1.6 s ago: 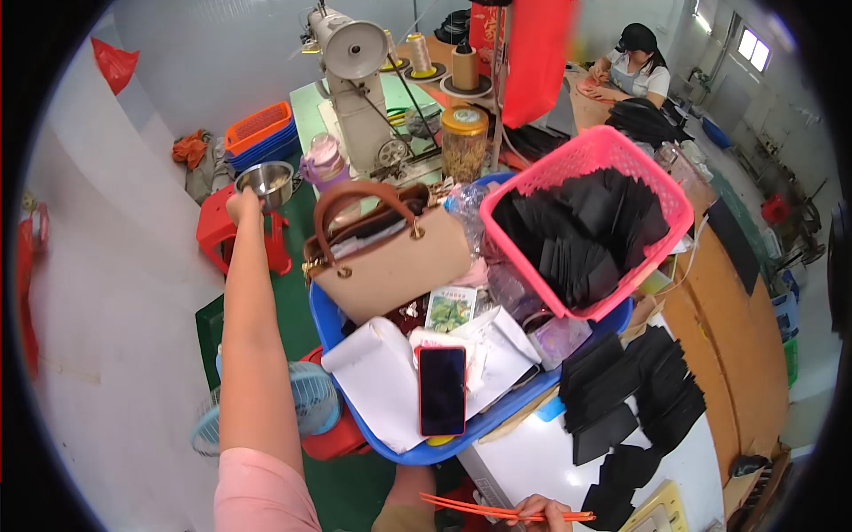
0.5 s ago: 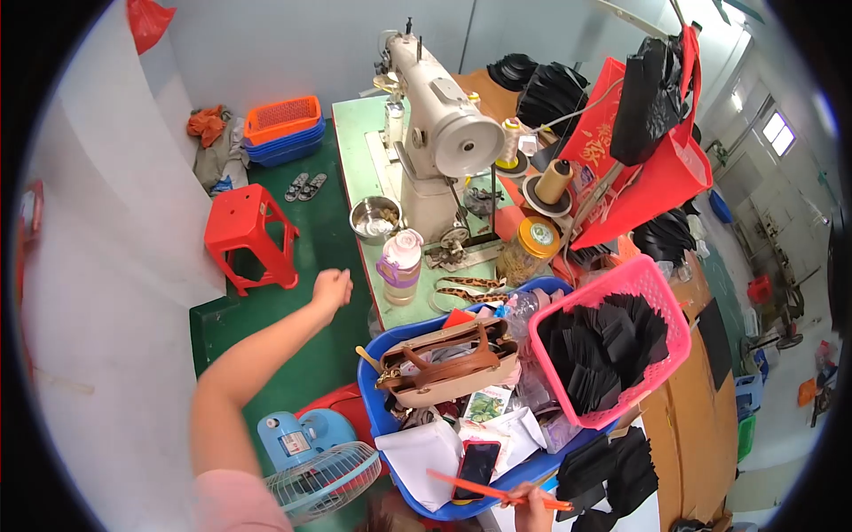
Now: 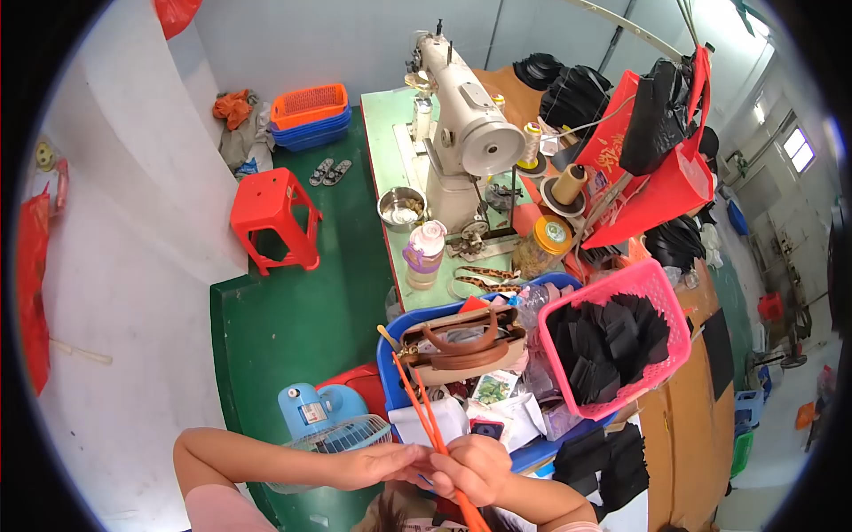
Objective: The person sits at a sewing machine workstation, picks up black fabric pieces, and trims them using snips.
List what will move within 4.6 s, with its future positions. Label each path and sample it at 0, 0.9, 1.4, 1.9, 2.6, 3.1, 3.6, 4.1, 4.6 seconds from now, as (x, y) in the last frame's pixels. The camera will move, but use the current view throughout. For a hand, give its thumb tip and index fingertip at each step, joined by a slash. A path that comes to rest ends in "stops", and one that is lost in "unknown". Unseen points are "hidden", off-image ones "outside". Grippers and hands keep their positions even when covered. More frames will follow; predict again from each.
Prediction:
pair of orange chopsticks: (441, 450) (389, 195) (407, 196) (403, 206) (507, 229) hidden hidden hidden hidden
left hand: (412, 449)/(444, 459) (388, 210)/(386, 208) (410, 208)/(406, 208) (402, 202)/(408, 202) (501, 516)/(504, 505) outside outside outside outside
right hand: (427, 461)/(433, 448) (503, 485)/(507, 475) (501, 482)/(505, 471) (502, 486)/(504, 472) (506, 489)/(512, 474) (510, 496)/(514, 492) outside outside outside

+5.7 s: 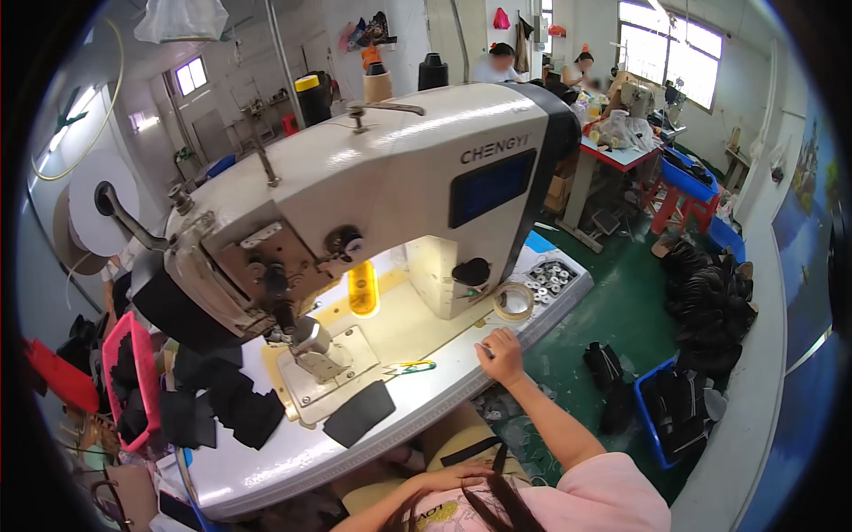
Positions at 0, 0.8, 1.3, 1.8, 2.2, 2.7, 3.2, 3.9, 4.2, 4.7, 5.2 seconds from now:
yellow-green thread snips: (413, 367) (406, 374) (396, 384) (378, 391) (381, 396) (387, 392) (380, 413) (371, 407) (370, 407) (366, 399) (351, 368)
black fabric piece: (359, 414) (359, 414) (357, 415) (351, 417) (348, 415) (297, 406) (342, 416) (339, 429) (334, 428) (332, 419) (306, 387)
left hand: (481, 481)/(492, 473) (412, 417)/(404, 404) (380, 423)/(367, 414) (379, 424)/(365, 418) (360, 414)/(336, 397) (283, 416)/(279, 419) (341, 423)/(338, 421) (324, 418)/(320, 423) (321, 415)/(316, 422) (316, 406)/(309, 401) (304, 374)/(304, 372)
right hand: (479, 347)/(487, 347) (409, 378)/(407, 362) (385, 390)/(379, 385) (365, 400)/(360, 392) (366, 397)/(366, 396) (365, 402)/(368, 393) (351, 422)/(351, 411) (341, 418)/(342, 413) (337, 416)/(339, 410) (337, 407)/(343, 406) (317, 377)/(322, 377)

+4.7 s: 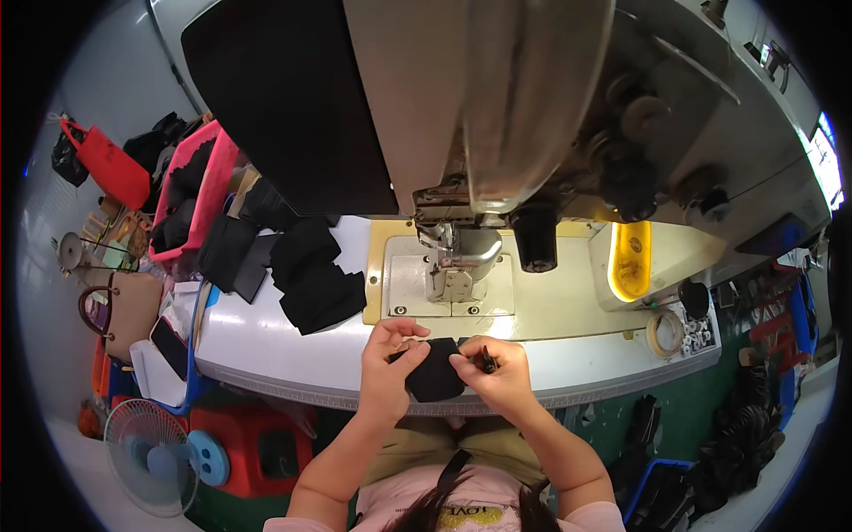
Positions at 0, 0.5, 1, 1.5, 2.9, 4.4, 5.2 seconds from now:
yellow-green thread snips: (486, 360) (496, 317) (529, 327) (534, 322) (523, 332) (457, 384) (506, 361)
black fabric piece: (434, 370) (430, 317) (423, 273) (422, 273) (412, 251) (372, 352) (332, 292)
left hand: (427, 347)/(419, 334) (444, 304)/(441, 297) (435, 249)/(432, 235) (435, 250)/(434, 233) (396, 297)/(374, 254) (348, 336)/(376, 331) (330, 300)/(300, 276)
right hand: (454, 361)/(461, 364) (456, 313)/(462, 317) (514, 316)/(516, 320) (521, 313)/(516, 320) (513, 327)/(511, 325) (431, 389)/(428, 384) (491, 361)/(496, 348)

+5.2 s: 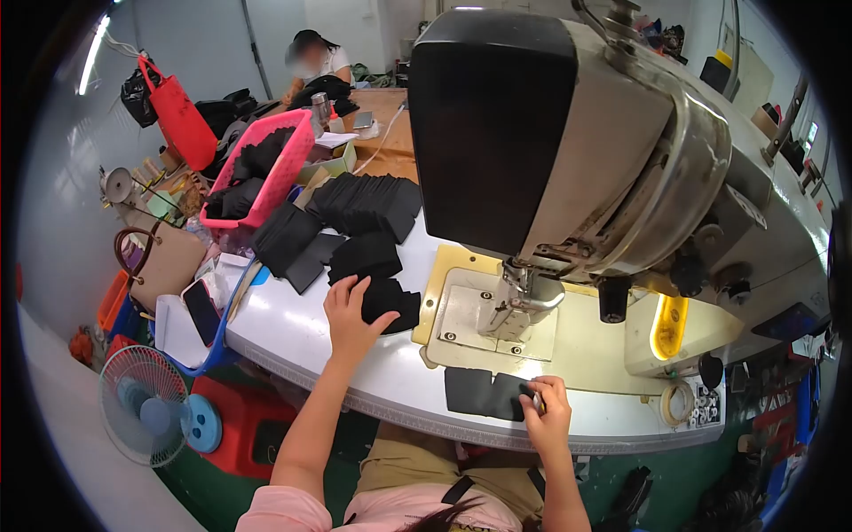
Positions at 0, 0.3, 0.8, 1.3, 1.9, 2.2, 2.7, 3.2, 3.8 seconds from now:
yellow-green thread snips: (538, 400) (525, 389) (516, 396) (521, 401) (528, 398) (533, 390) (520, 402) (526, 400) (539, 406)
black fabric piece: (489, 394) (490, 393) (491, 390) (497, 395) (501, 394) (505, 398) (499, 396) (497, 393) (514, 387)
left hand: (390, 312)/(368, 283) (478, 394)/(468, 364) (477, 400)/(471, 369) (477, 393)/(476, 366) (480, 392)/(472, 368) (481, 391)/(474, 371) (480, 391)/(479, 366) (483, 387)/(483, 377) (500, 373)/(503, 369)

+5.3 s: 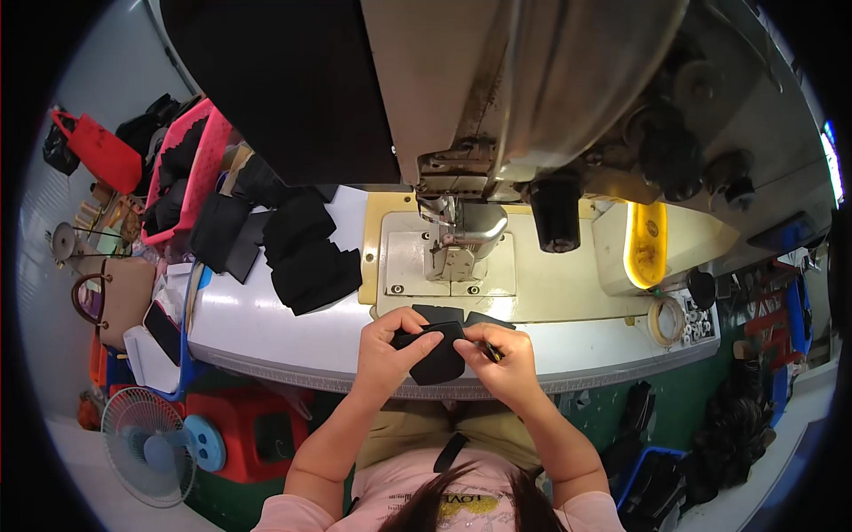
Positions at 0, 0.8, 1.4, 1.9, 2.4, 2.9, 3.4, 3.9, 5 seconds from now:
yellow-green thread snips: (489, 350) (504, 300) (524, 316) (528, 313) (525, 313) (520, 321) (465, 354) (449, 356) (513, 341)
black fabric piece: (435, 352) (422, 260) (421, 249) (420, 249) (421, 236) (415, 220) (410, 338) (412, 357) (312, 282)
left hand: (436, 339)/(421, 340) (434, 235)/(427, 227) (436, 224)/(430, 208) (434, 223)/(430, 207) (401, 194)/(401, 184) (469, 235)/(428, 204) (414, 345)/(400, 316) (386, 330)/(428, 329) (318, 260)/(293, 220)
right hand: (458, 347)/(463, 339) (469, 293)/(468, 295) (508, 310)/(514, 308) (514, 304)/(511, 306) (514, 304)/(508, 307) (506, 310)/(507, 309) (442, 365)/(445, 348) (430, 370)/(429, 353) (506, 341)/(513, 337)

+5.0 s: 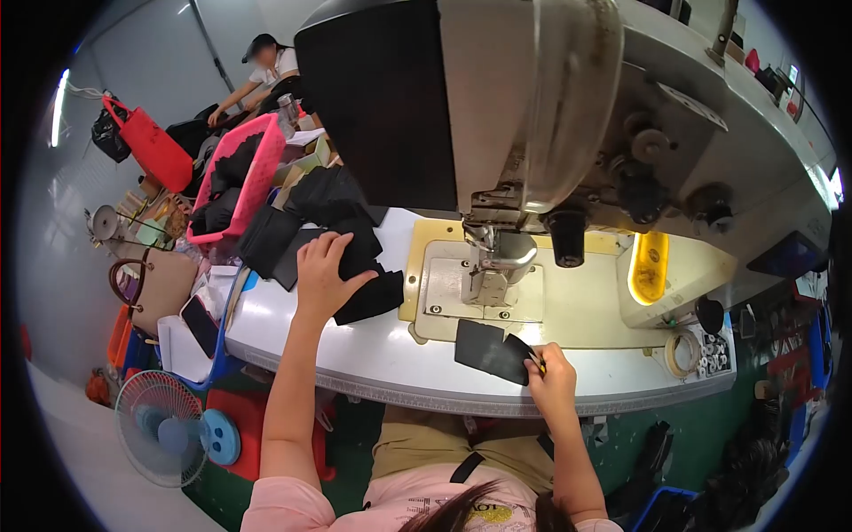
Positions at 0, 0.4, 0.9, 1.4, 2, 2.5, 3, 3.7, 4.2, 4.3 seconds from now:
yellow-green thread snips: (537, 362) (545, 361) (527, 362) (537, 366) (506, 380) (514, 371) (517, 361) (517, 316) (536, 343) (534, 343)
black fabric piece: (494, 352) (497, 353) (508, 351) (510, 363) (476, 370) (466, 376) (470, 368) (463, 309) (464, 273) (464, 274)
left hand: (368, 275)/(350, 237) (471, 355)/(470, 325) (504, 358)/(502, 328) (498, 356)/(498, 348) (482, 370)/(476, 362) (468, 358)/(456, 360) (471, 346)/(464, 339) (478, 293)/(472, 292) (477, 248)/(472, 238) (478, 247)/(473, 237)
right hand: (530, 362)/(537, 358) (533, 359)/(539, 353) (538, 362)/(538, 340) (533, 367)/(540, 358) (481, 375)/(493, 361) (483, 369)/(488, 362) (488, 357)/(491, 357) (485, 305)/(488, 308) (520, 329)/(522, 330) (518, 330)/(519, 332)

